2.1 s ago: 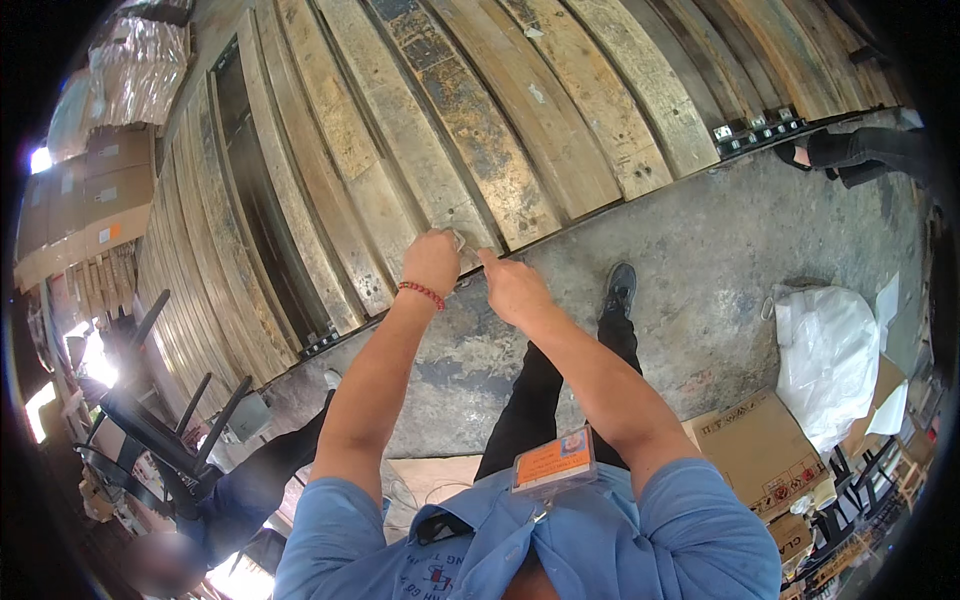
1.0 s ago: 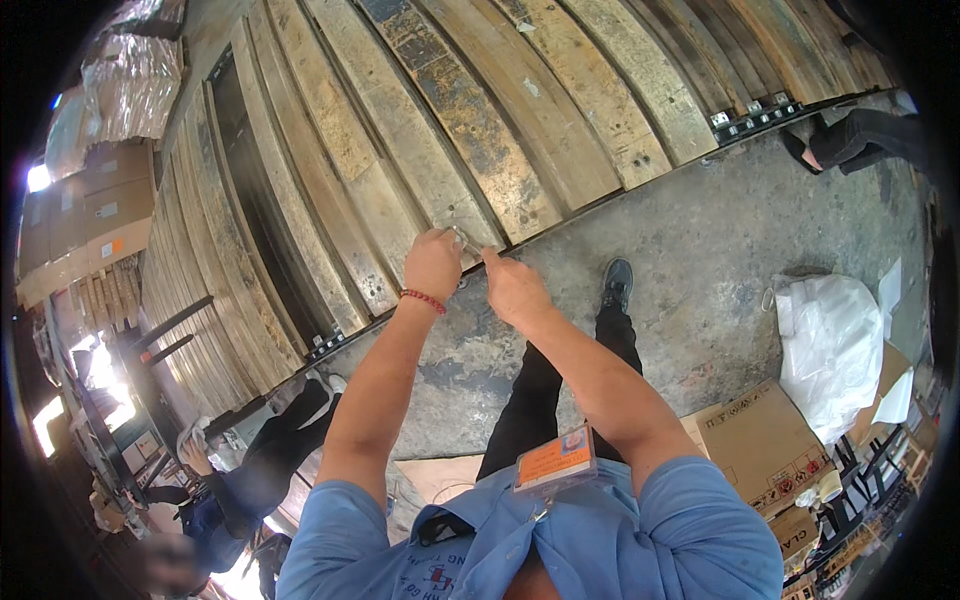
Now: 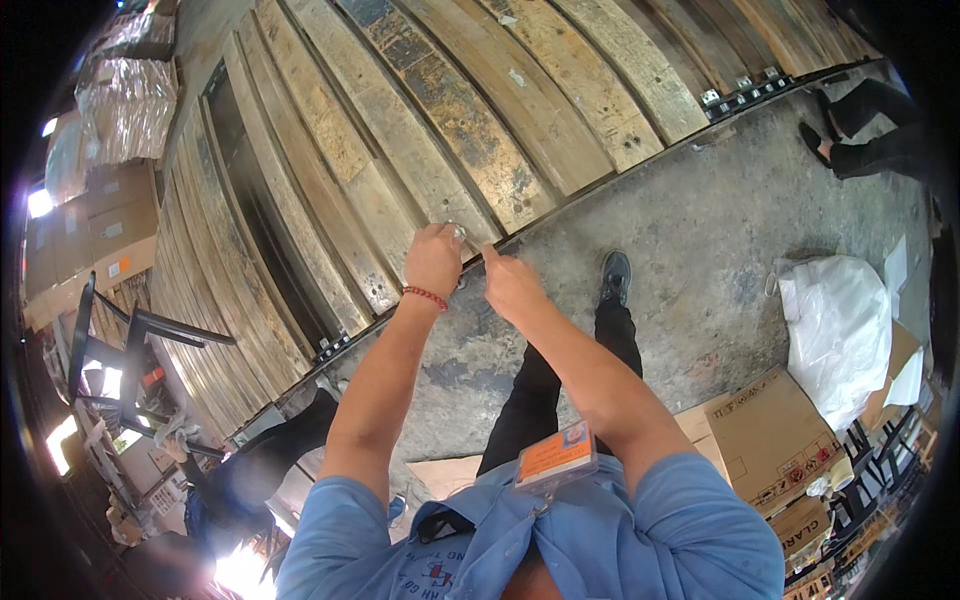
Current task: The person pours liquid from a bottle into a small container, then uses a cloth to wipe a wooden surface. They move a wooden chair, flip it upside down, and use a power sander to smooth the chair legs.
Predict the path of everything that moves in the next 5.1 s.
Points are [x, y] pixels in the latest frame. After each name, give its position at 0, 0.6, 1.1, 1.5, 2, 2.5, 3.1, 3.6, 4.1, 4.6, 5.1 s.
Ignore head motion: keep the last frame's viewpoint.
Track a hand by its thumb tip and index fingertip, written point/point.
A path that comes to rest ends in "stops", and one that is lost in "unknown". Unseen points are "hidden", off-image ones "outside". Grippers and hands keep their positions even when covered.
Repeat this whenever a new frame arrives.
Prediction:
small metal knife: [475, 247] [488, 257] [503, 257] [484, 247] [475, 246] [492, 261] [502, 259] [472, 277] [451, 282] [439, 269] [451, 281]
roll of clear plastic wrap: [458, 234] [459, 233] [458, 237] [456, 237] [456, 236] [448, 243] [417, 296] [414, 281] [418, 269] stops
left hand: [457, 239]/[454, 232] [458, 237]/[453, 229] [461, 249]/[451, 230] [460, 249]/[450, 233] [459, 246]/[452, 234] [447, 246]/[440, 232] [426, 270]/[428, 268] [424, 281]/[421, 266] [421, 270]/[415, 257] stops
right hand: [492, 272]/[490, 258] [505, 288]/[502, 273] [505, 273]/[511, 264] [496, 275]/[496, 257] [492, 275]/[489, 255] [505, 290]/[504, 267] [510, 277]/[509, 263] [481, 292]/[477, 273] [455, 296]/[456, 277] [451, 293]/[449, 277] [463, 306]/[460, 291]

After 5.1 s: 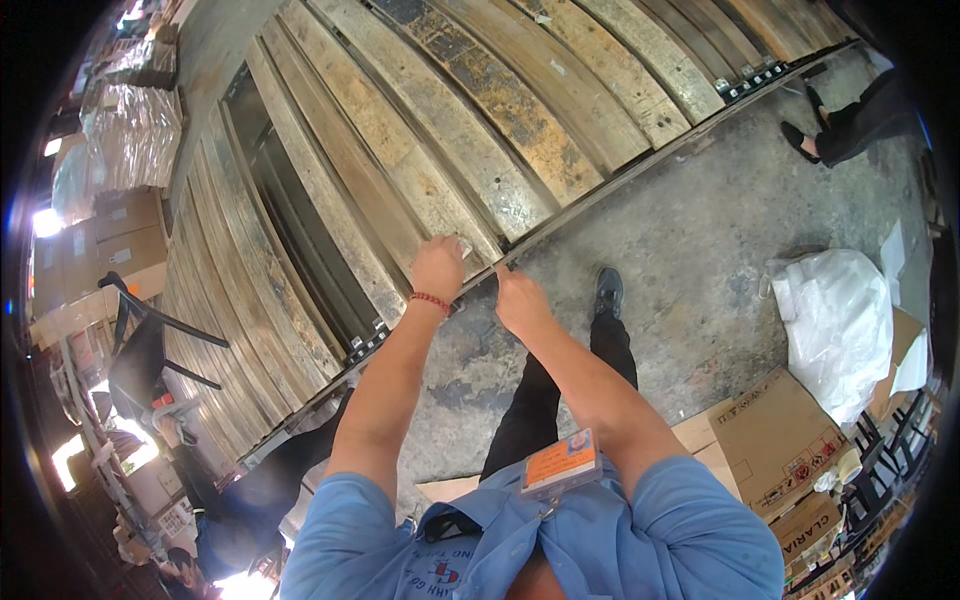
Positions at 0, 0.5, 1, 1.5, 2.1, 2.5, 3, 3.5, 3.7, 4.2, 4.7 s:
small metal knife: [492, 265] [511, 294] [608, 405] [770, 541] [759, 591] outside hidden hidden hidden hidden hidden
roll of clear plastic wrap: [462, 247] [474, 298] [551, 435] [708, 524] [769, 589] [832, 536] [840, 531] outside outside outside outside
left hand: [460, 251]/[456, 241] [482, 301]/[480, 278] [557, 408]/[584, 381] [739, 515]/[737, 506] [767, 595]/[778, 586] [840, 536]/[844, 529] [845, 530]/[849, 522] outside outside outside/[720, 598] outside
right hand: [506, 289]/[501, 275] [501, 306]/[493, 276] [596, 436]/[600, 400] [753, 554]/[753, 538] outside/[741, 595] outside [770, 591]/[771, 586] outside outside outside outside

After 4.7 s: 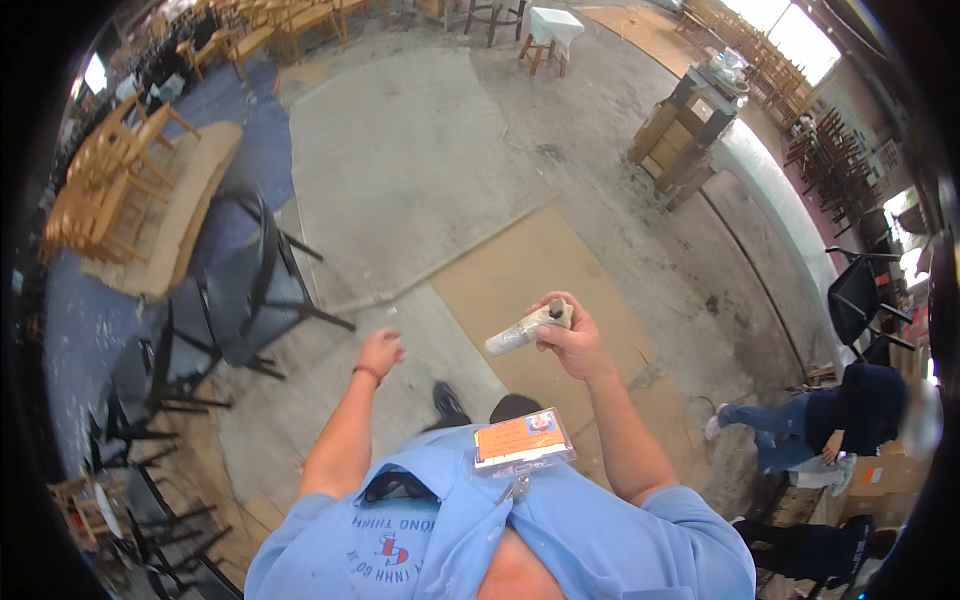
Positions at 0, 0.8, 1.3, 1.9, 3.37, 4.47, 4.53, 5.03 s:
roll of clear plastic wrap: [528, 327] [477, 63] [514, 71] [471, 6] outside hidden hidden hidden
left hand: [399, 334]/[403, 336] [372, 204]/[368, 213] [380, 28]/[378, 38] [372, 46]/[369, 52] outside outside stops
right hand: [539, 330]/[541, 297] [482, 59]/[478, 62] [510, 68]/[514, 71] [463, 8]/[465, 8] outside outside stops

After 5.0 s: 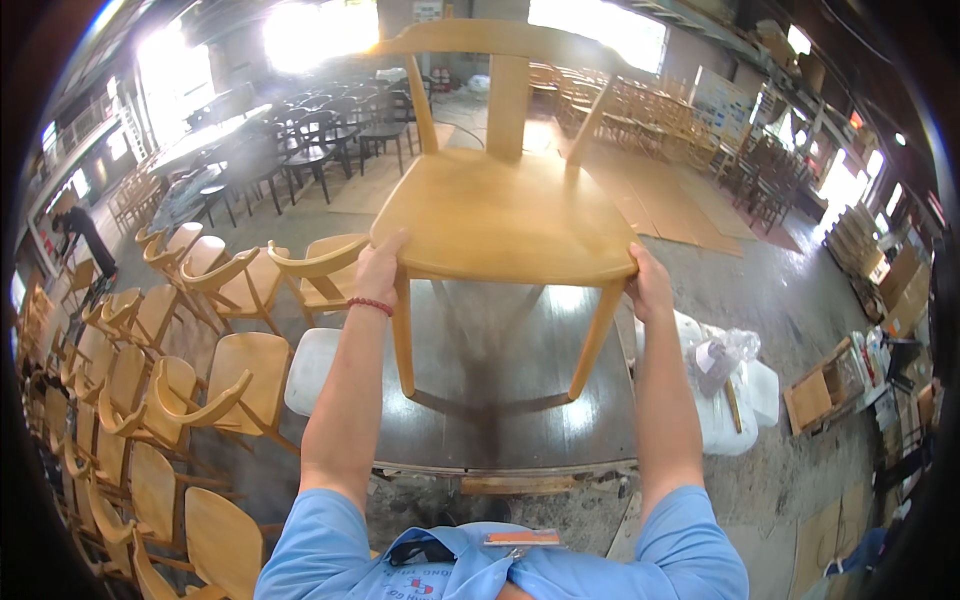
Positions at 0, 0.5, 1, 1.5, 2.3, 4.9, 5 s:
light wooden chair: [506, 213] [495, 219] [493, 281] [623, 394] [810, 469] [852, 368] [852, 368]
left hand: [405, 228]/[406, 228] [398, 230]/[397, 231] [388, 359]/[384, 332] [471, 456]/[470, 414] [895, 255]/[889, 252] [920, 351]/[925, 324] [919, 351]/[925, 323]
right hand: [633, 246]/[622, 251] [584, 172]/[575, 182] [653, 181]/[663, 181] unknown

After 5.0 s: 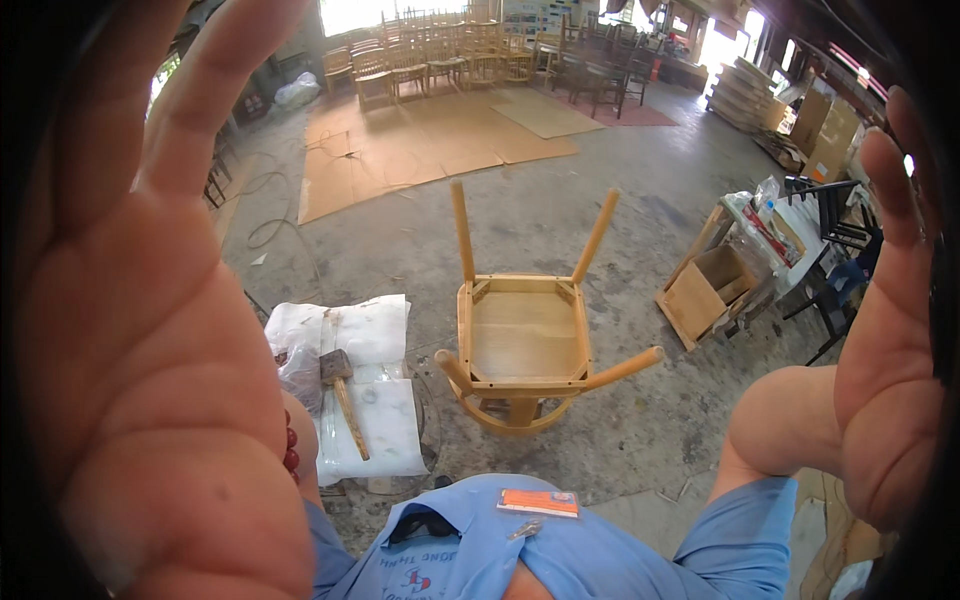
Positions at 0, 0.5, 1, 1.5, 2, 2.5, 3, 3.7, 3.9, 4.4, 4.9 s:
light wooden chair: [523, 333] [523, 333] [523, 333] [530, 326] [524, 331] [505, 338] [492, 352] [511, 363] [512, 362] [523, 356] [524, 373]

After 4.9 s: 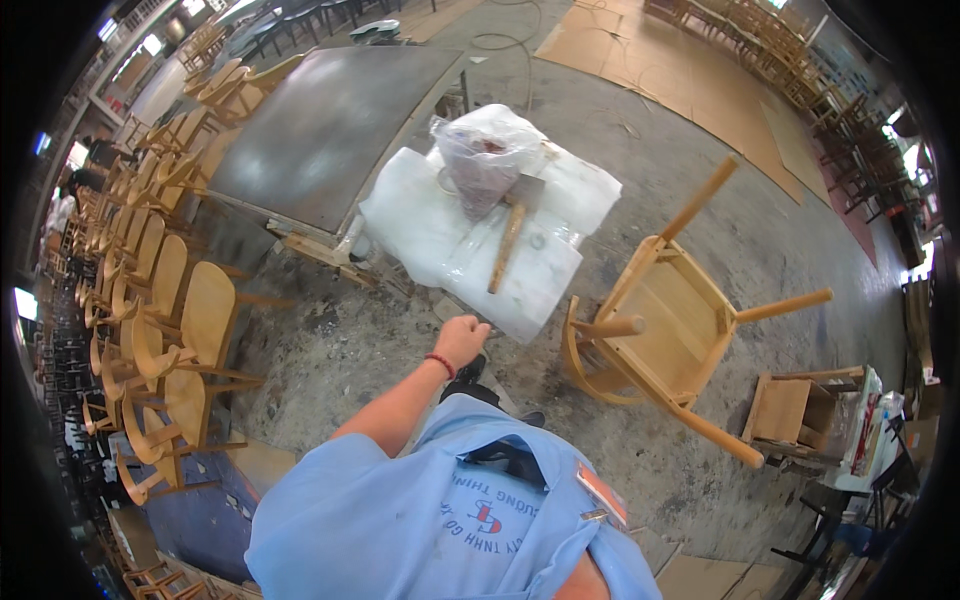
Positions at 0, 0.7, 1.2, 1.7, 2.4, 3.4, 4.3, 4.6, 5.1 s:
round maroon sanding disc: hidden hidden hidden hidden hidden [320, 236] [266, 266] [293, 326] [428, 386]
left hand: [491, 325]/[483, 330] [419, 342]/[421, 341] [356, 380]/[357, 392] [322, 285]/[327, 290] [313, 236]/[320, 242] [327, 225]/[326, 215] [263, 259]/[259, 259] [293, 320]/[289, 319] [427, 315]/[423, 325]
right hand: [591, 501]/[591, 500] [582, 431]/[585, 426] [539, 414]/[541, 412] [419, 395]/[425, 401] [379, 261]/[382, 267] [365, 229]/[364, 227] [358, 255]/[364, 251] [327, 340]/[326, 323] [401, 390]/[411, 379]

